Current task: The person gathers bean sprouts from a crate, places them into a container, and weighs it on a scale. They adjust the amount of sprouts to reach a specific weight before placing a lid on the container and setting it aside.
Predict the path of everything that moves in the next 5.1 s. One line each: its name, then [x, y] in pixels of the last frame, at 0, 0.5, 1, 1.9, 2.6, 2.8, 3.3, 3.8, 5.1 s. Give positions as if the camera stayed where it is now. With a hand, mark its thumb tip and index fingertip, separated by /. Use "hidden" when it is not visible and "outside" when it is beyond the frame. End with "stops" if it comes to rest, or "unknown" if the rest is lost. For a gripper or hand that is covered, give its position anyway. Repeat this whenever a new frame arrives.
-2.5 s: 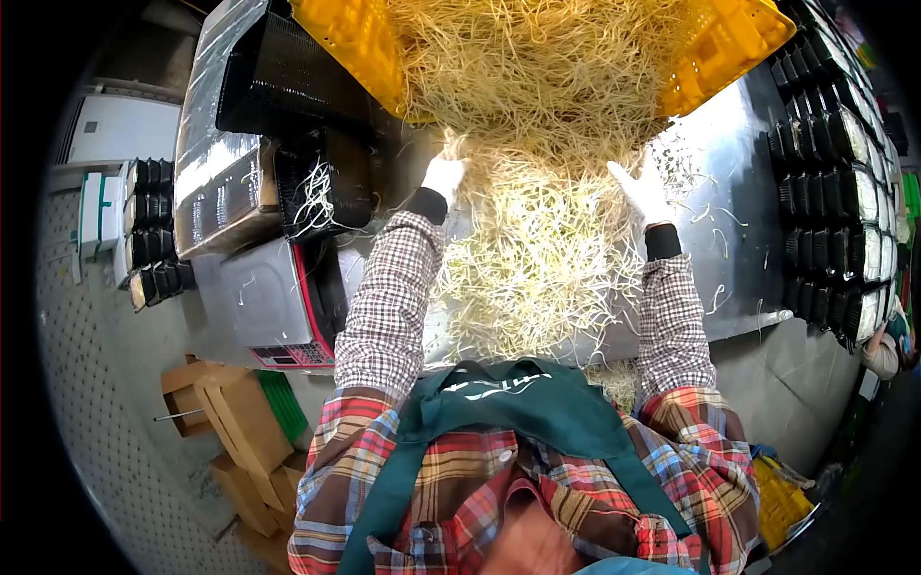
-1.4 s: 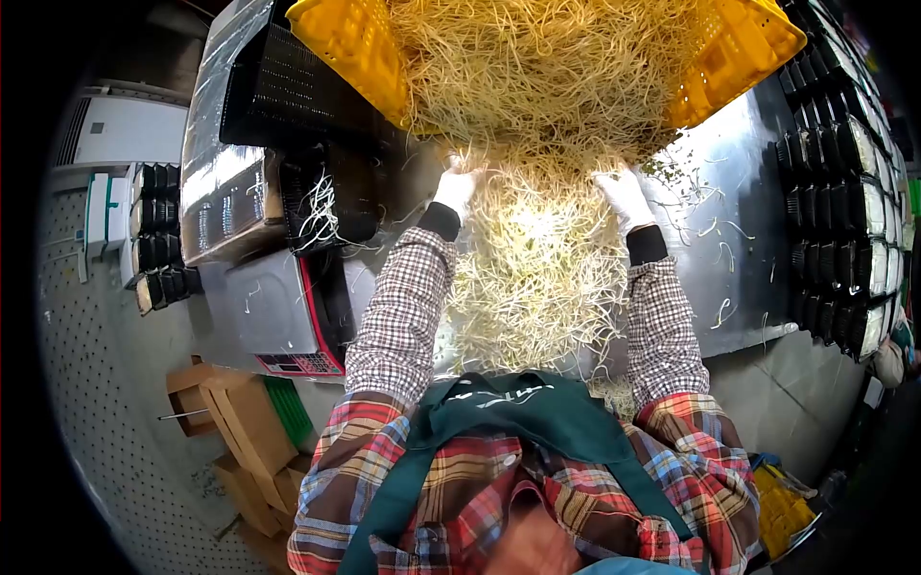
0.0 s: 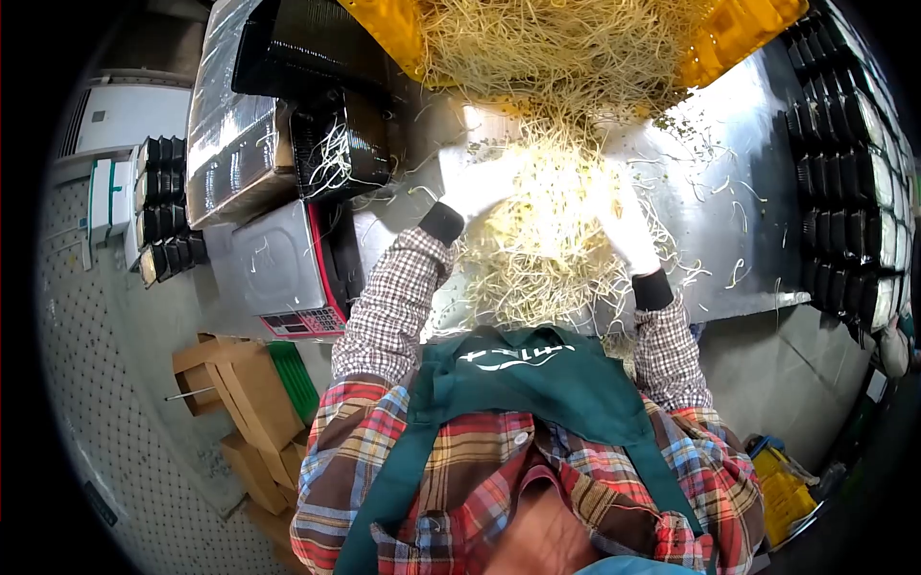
pile of pale bean sprouts: [550, 208] [548, 194] [521, 176] [402, 222] stops
pile of sprout scraps and green husks: hidden hidden hidden [544, 215] [535, 245] [542, 237] [542, 230] [547, 225] [539, 215]
left hand: [520, 180]/[526, 154] [560, 193]/[568, 176] [505, 207]/[516, 178] [524, 253]/[524, 230] [527, 272]/[526, 238] [504, 238]/[492, 208] [539, 236]/[543, 213] [534, 235]/[541, 203] [539, 117]/[535, 91]
right hand: [595, 202]/[614, 172] [562, 209]/[588, 180] [509, 227]/[510, 199] [539, 254]/[562, 222] [566, 279]/[566, 238] [582, 257]/[613, 217] [546, 243]/[576, 191] [560, 231]/[577, 192] [551, 126]/[552, 82]

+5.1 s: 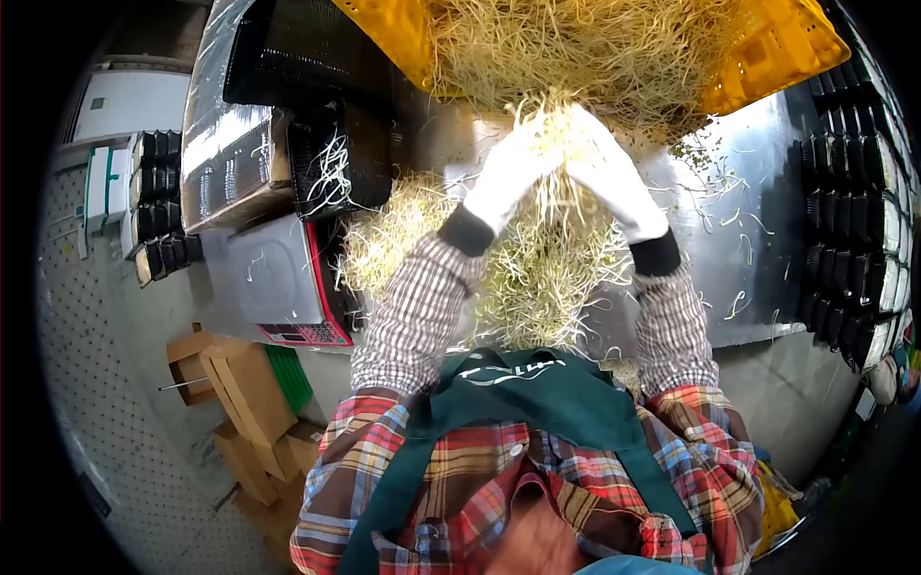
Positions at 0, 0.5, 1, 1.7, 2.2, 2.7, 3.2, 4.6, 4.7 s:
left hand: [558, 153]/[554, 119] [546, 204]/[550, 183] [552, 245]/[559, 232] [448, 310]/[425, 269] [504, 348]/[499, 280] [533, 285]/[518, 229] [556, 219]/[532, 170] [559, 212]/[556, 175] [540, 231]/[534, 186]
right hand: [570, 167]/[573, 112] [568, 217]/[588, 181] [570, 257]/[594, 229] [565, 302]/[614, 255] [546, 353]/[585, 290] [556, 296]/[598, 248] [559, 220]/[586, 176] [557, 218]/[562, 172] [537, 231]/[535, 187]

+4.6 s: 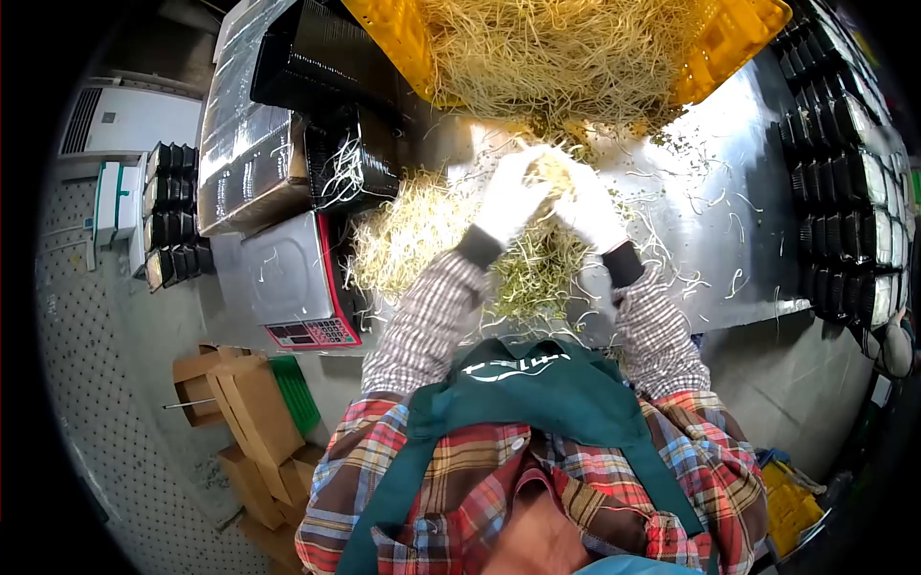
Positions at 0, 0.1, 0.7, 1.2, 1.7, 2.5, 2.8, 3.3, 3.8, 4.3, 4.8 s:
pile of sprout scraps and green husks: [541, 259] [541, 259] [541, 259] [541, 259] [566, 241] [549, 226] [571, 218] [571, 230] [568, 227] [564, 220] [572, 230]
left hand: [550, 188]/[544, 157] [531, 195]/[524, 159] [483, 203]/[474, 162] [484, 166]/[464, 142] [580, 174]/[600, 158] [453, 241]/[471, 203] [474, 246]/[479, 207] [557, 214]/[558, 172] [546, 206]/[544, 181] [549, 226]/[538, 167] [563, 226]/[565, 198]
right hand: [549, 196]/[550, 155] [530, 199]/[525, 160] [736, 283]/[759, 289] [752, 210]/[773, 214] [672, 193]/[675, 174] [500, 314]/[489, 302] [533, 257]/[525, 242] [580, 222]/[583, 182] [588, 214]/[583, 159] [589, 236]/[585, 170] [592, 237]/[583, 196]

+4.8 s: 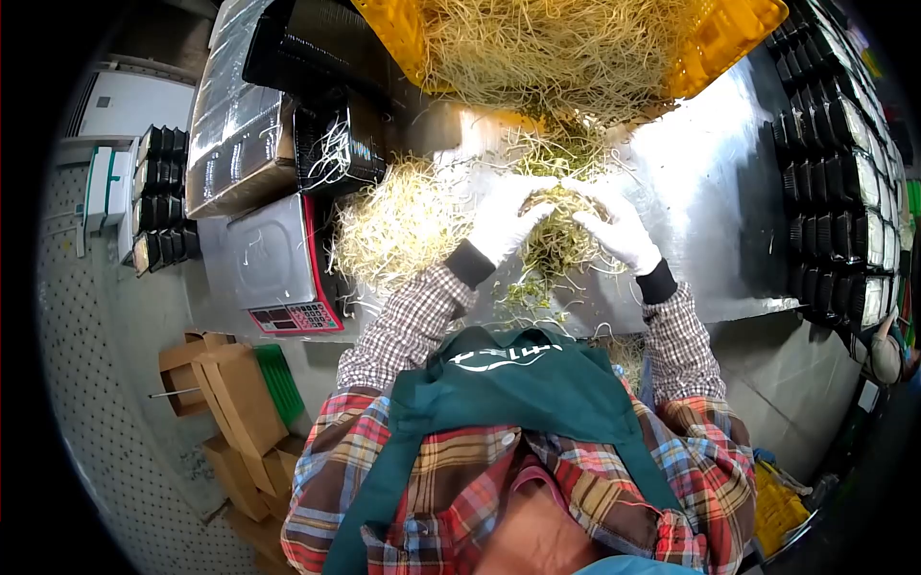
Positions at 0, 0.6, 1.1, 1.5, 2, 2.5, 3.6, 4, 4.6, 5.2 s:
pile of sprout scraps and green husks: [558, 216] [556, 218] [546, 219] [553, 206] [552, 214] [552, 212] [544, 234] [549, 220] [549, 224] [544, 227]
left hand: [549, 210]/[552, 182] [534, 231]/[540, 203] [519, 258]/[510, 198] [505, 241]/[511, 209] [495, 224]/[484, 172] [538, 142]/[539, 104] [552, 181]/[532, 134] [537, 218]/[542, 169] [514, 271]/[508, 208] [482, 326]/[484, 259]
right hand: [578, 222]/[570, 181] [578, 237]/[578, 199] [566, 258]/[585, 201] [513, 247]/[508, 207] [616, 164]/[644, 148] [565, 160]/[568, 124] [540, 182]/[557, 140] [566, 227]/[580, 169] [579, 291]/[610, 229] [615, 332]/[659, 283]

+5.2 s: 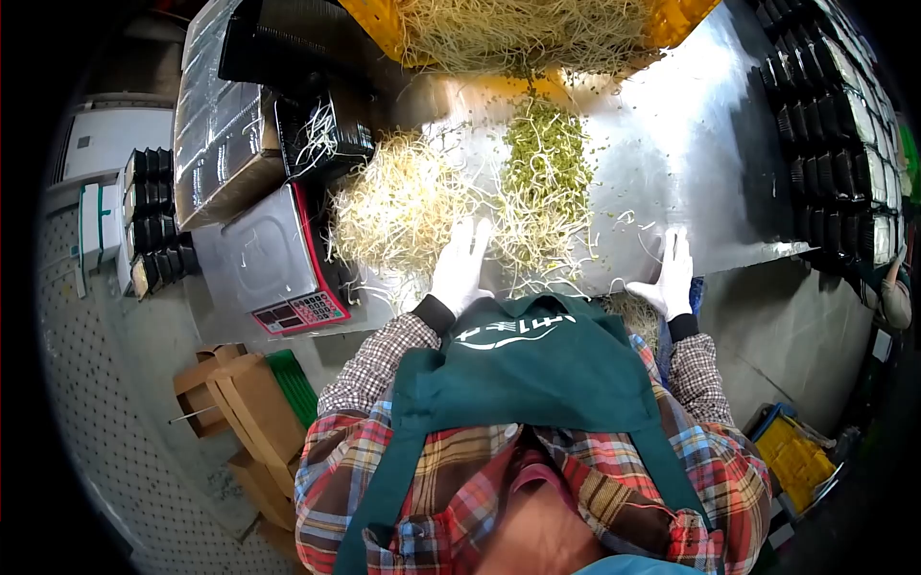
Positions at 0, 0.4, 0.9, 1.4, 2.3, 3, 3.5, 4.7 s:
pile of pale bean sprouts: [400, 204] [400, 204] [400, 204] [400, 204] [400, 204] [400, 204] [400, 204] [472, 208]
pile of sprout scraps and green husks: [544, 184] [544, 173] [545, 166] [547, 184] [617, 332] [617, 332] [617, 332] hidden
left hand: [492, 294]/[487, 222] [527, 238]/[516, 194] [376, 255]/[351, 212] [557, 244]/[516, 182] [514, 201]/[498, 152] [478, 299]/[489, 277] [468, 309]/[475, 293] [422, 198]/[426, 181]
right hand: [630, 286]/[669, 230] [546, 249]/[558, 204] [517, 208]/[510, 186] [516, 136]/[506, 110] [628, 188]/[654, 158] [607, 313]/[607, 306] [627, 273]/[627, 272] [535, 174]/[532, 159]

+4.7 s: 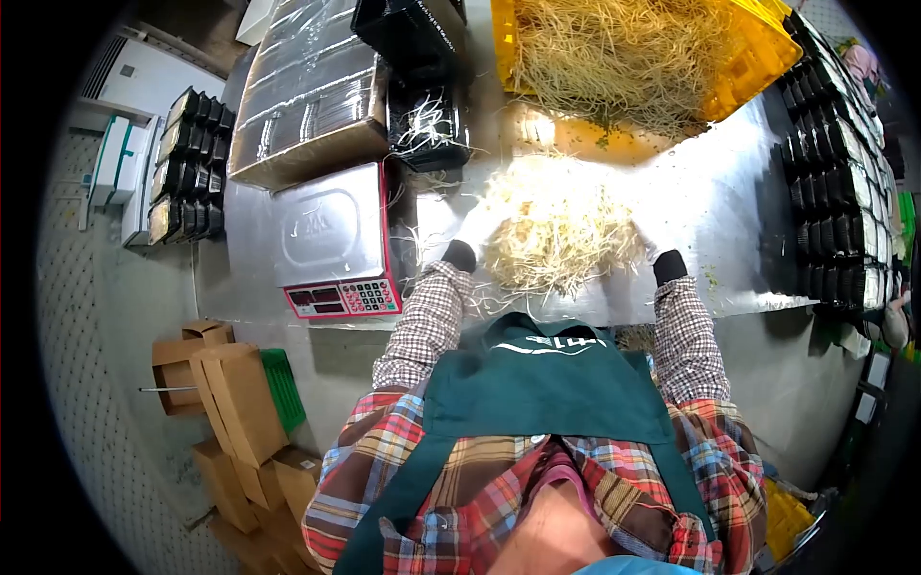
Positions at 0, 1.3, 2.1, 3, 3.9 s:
pile of pale bean sprouts: [558, 226] [581, 215] [573, 216] stops
left hand: [515, 208]/[515, 195] [542, 197]/[542, 187] [521, 201]/[521, 199] [520, 197]/[519, 189] [524, 182]/[521, 186]
right hand: [617, 206]/[613, 195] [601, 198]/[614, 177] [624, 213]/[631, 190] [615, 210]/[630, 184] [577, 184]/[603, 171]

